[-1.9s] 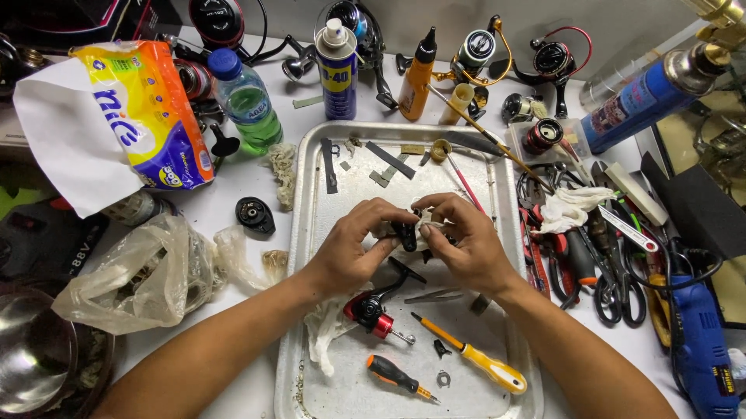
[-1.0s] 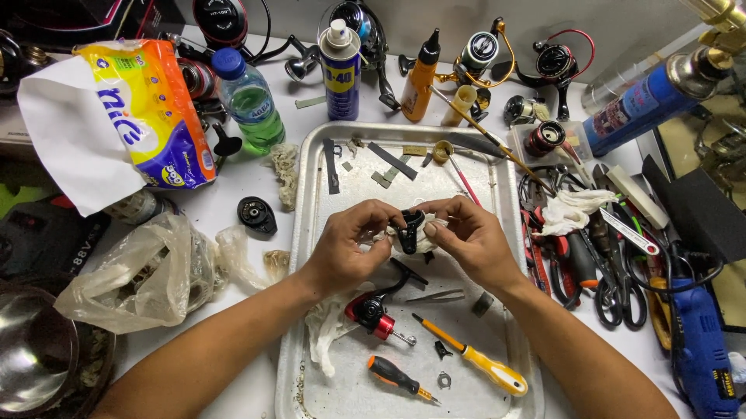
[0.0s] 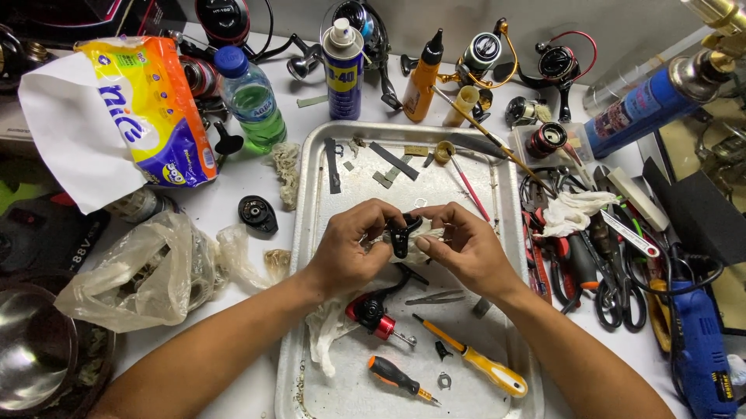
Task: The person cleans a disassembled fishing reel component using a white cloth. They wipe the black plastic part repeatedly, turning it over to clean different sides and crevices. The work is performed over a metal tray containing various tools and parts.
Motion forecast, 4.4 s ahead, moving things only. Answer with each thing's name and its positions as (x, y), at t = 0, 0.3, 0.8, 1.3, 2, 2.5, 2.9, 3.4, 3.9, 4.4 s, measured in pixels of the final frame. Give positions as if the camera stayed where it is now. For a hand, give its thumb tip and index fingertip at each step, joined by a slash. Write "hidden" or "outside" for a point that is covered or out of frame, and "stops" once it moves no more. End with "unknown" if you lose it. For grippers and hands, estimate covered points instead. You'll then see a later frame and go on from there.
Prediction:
black plastic reel housing: (401, 235) (410, 234) (416, 235) (419, 238) (393, 210) (397, 208) (402, 218) (401, 218) (404, 212) (395, 208)
crumpled white wiping cloth: (417, 241) (414, 244) (425, 237) (432, 237) (434, 262) (439, 225) (436, 214) (448, 212) (439, 222) (423, 221)
left hand: (382, 241)/(371, 247) (393, 249)/(382, 241) (405, 250)/(400, 233) (405, 257)/(405, 232) (391, 227)/(385, 197) (385, 217)/(380, 203) (407, 239)/(393, 205) (405, 230)/(399, 181) (399, 221)/(398, 180) (398, 225)/(389, 186)
right hand: (420, 240)/(435, 235) (421, 236)/(438, 238) (420, 245)/(444, 232) (422, 252)/(443, 229) (439, 223)/(452, 219) (445, 220)/(451, 212) (423, 237)/(422, 225) (468, 223)/(463, 211) (444, 233)/(439, 218) (428, 243)/(423, 212)

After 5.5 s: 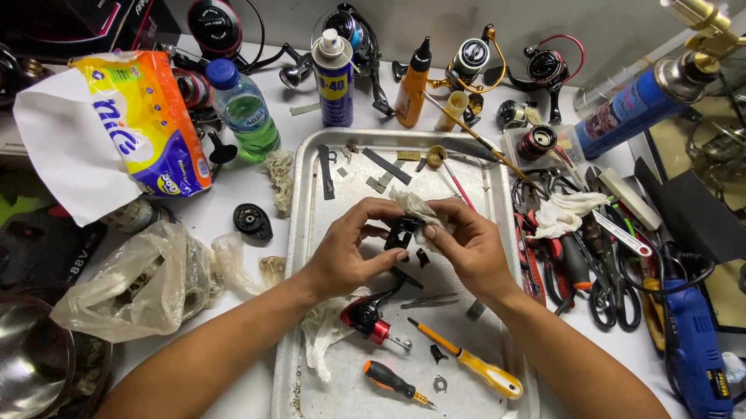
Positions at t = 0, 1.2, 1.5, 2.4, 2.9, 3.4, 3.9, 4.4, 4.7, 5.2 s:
crumpled white wiping cloth: (420, 215) (423, 242) (433, 251) (431, 254) (431, 251) (431, 229) (429, 249) (442, 232) (437, 238) (424, 251)
left hand: (406, 254)/(401, 210) (402, 245)/(392, 217) (401, 253)/(409, 241) (400, 253)/(414, 248) (403, 249)/(388, 211) (397, 240)/(386, 202) (403, 252)/(403, 217) (398, 248)/(399, 209) (401, 252)/(401, 212) (399, 242)/(394, 209)
right hand: (425, 233)/(423, 209) (428, 238)/(426, 226) (423, 239)/(417, 229) (423, 235)/(418, 233) (433, 221)/(423, 227) (440, 221)/(440, 202) (421, 237)/(419, 220) (438, 218)/(440, 205) (438, 227)/(433, 219) (419, 246)/(420, 232)

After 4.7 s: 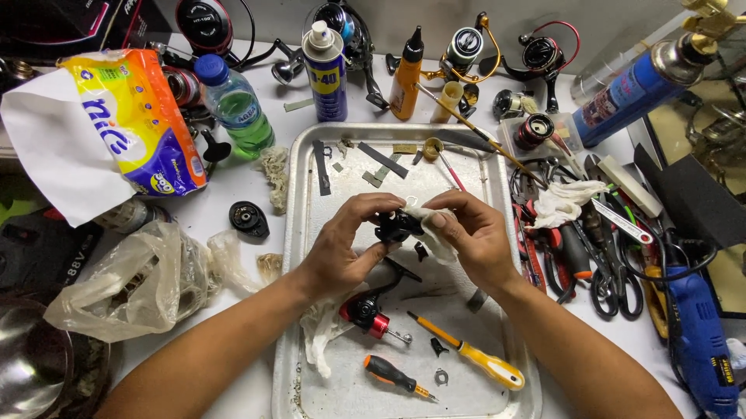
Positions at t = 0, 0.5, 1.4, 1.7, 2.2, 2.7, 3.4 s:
crumpled white wiping cloth: (432, 230) (419, 244) (423, 252) (421, 242) (429, 212) (415, 232) (430, 229)
left hand: (396, 245)/(395, 204) (394, 235)/(389, 202) (387, 233)/(379, 209) (393, 228)/(374, 197) (386, 227)/(378, 184) (383, 228)/(387, 202) (378, 238)/(388, 201)
right hand: (433, 219)/(428, 211) (414, 239)/(415, 225) (410, 244)/(406, 240) (410, 232)/(412, 224) (437, 214)/(445, 188) (413, 242)/(403, 243) (431, 228)/(429, 217)

